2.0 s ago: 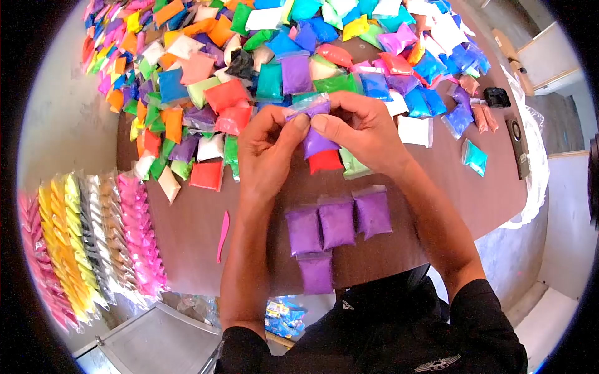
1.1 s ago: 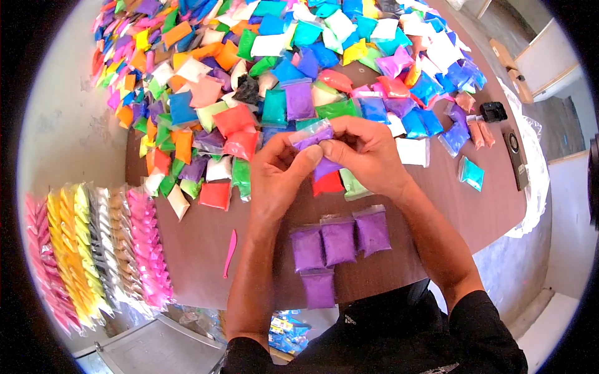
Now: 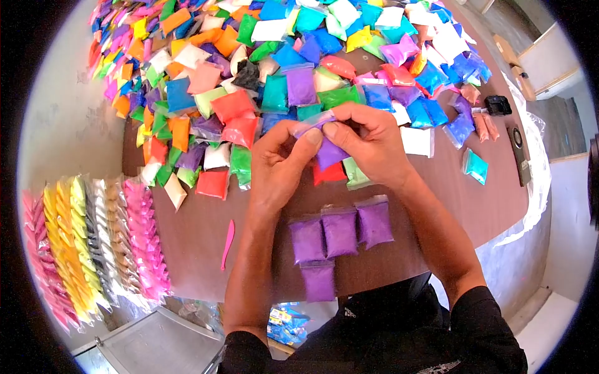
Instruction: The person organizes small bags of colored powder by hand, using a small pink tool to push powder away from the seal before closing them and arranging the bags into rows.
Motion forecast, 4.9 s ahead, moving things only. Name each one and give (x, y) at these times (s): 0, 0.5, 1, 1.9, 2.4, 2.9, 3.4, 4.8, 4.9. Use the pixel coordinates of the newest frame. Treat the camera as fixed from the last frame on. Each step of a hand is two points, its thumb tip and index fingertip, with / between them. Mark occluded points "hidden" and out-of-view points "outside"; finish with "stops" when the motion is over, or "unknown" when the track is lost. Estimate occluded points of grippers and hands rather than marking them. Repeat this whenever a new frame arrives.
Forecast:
purple powder bag: (323, 140) (318, 131) (314, 124) (317, 117) (318, 117) (317, 122) (318, 130) stops
right hand: (324, 130)/(324, 126) (323, 133)/(320, 127) (325, 127)/(321, 123) (329, 119)/(321, 113) (329, 124)/(322, 120) (326, 126)/(323, 128) (324, 128)/(323, 131) (330, 123)/(327, 122) (327, 125)/(325, 123)

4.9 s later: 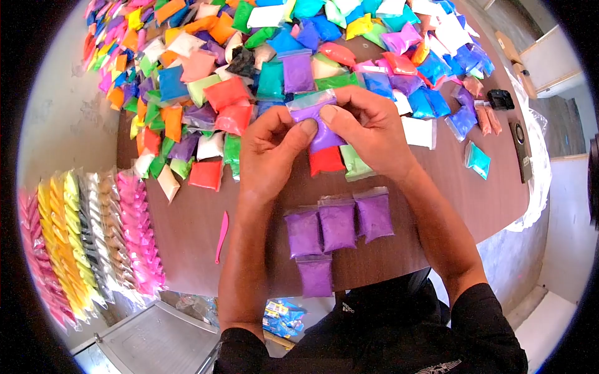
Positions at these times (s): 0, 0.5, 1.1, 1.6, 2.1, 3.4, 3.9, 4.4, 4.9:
purple powder bag: (317, 121) (319, 118) (351, 156) (370, 310) (386, 303) (382, 314) (384, 315) stops
left hand: (310, 124)/(309, 122) (318, 126)/(313, 130) (344, 175)/(331, 167) (374, 326)/(368, 315) (387, 317)/(381, 310) (379, 309)/(378, 311) (382, 310)/(380, 314) stops
right hand: (325, 112)/(323, 110) (330, 107)/(325, 102) (366, 160)/(358, 140) (376, 314)/(370, 304) (391, 307)/(379, 300) (393, 310)/(385, 310) (394, 308)/(386, 307) stops

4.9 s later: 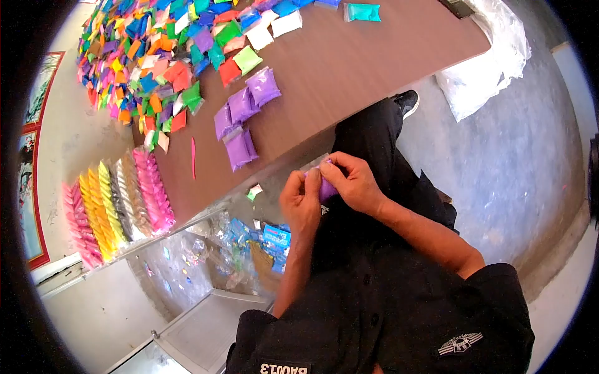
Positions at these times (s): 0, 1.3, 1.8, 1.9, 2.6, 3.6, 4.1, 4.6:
purple powder bag: (324, 181) (319, 172) (319, 175) (319, 174) (333, 151) (332, 85) stops
left hand: (313, 172)/(316, 182) (317, 179)/(322, 194) (312, 175)/(317, 190) (309, 174)/(315, 189) (263, 176)/(270, 176) (198, 160)/(202, 163) stops
right hand: (323, 168)/(321, 171) (322, 164)/(322, 167) (321, 168)/(324, 172) (320, 169)/(322, 173) (337, 146)/(333, 144) (337, 106)/(334, 68) (337, 113)/(326, 77) (342, 114)/(330, 81)

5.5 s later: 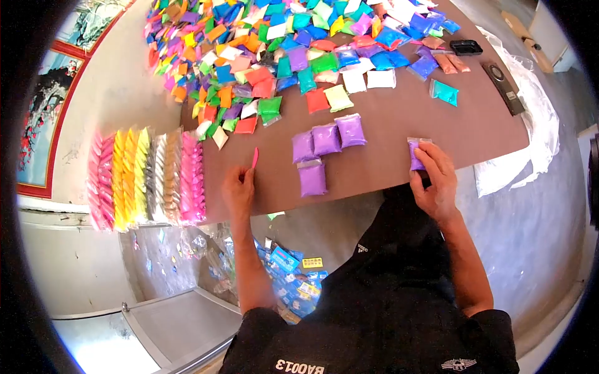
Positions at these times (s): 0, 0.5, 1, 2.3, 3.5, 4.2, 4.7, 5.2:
purple powder bag: (418, 154) (422, 155) (425, 156) (433, 160) (443, 147) stops
pink plastic sculpting tool: (254, 162) (253, 166) (298, 139) (422, 141) (428, 148) (431, 143) (431, 150) (430, 152)
left hand: (251, 170)/(246, 172) (253, 173)/(247, 175) (292, 156)/(294, 151) (424, 140)/(419, 141) (430, 154)/(427, 152) (433, 143)/(430, 143) (433, 156)/(428, 156) (431, 156)/(427, 156)
right hand: (418, 170)/(420, 150) (421, 174)/(425, 152) (427, 175)/(430, 158) (433, 182)/(435, 166) (452, 157)/(456, 147) stops

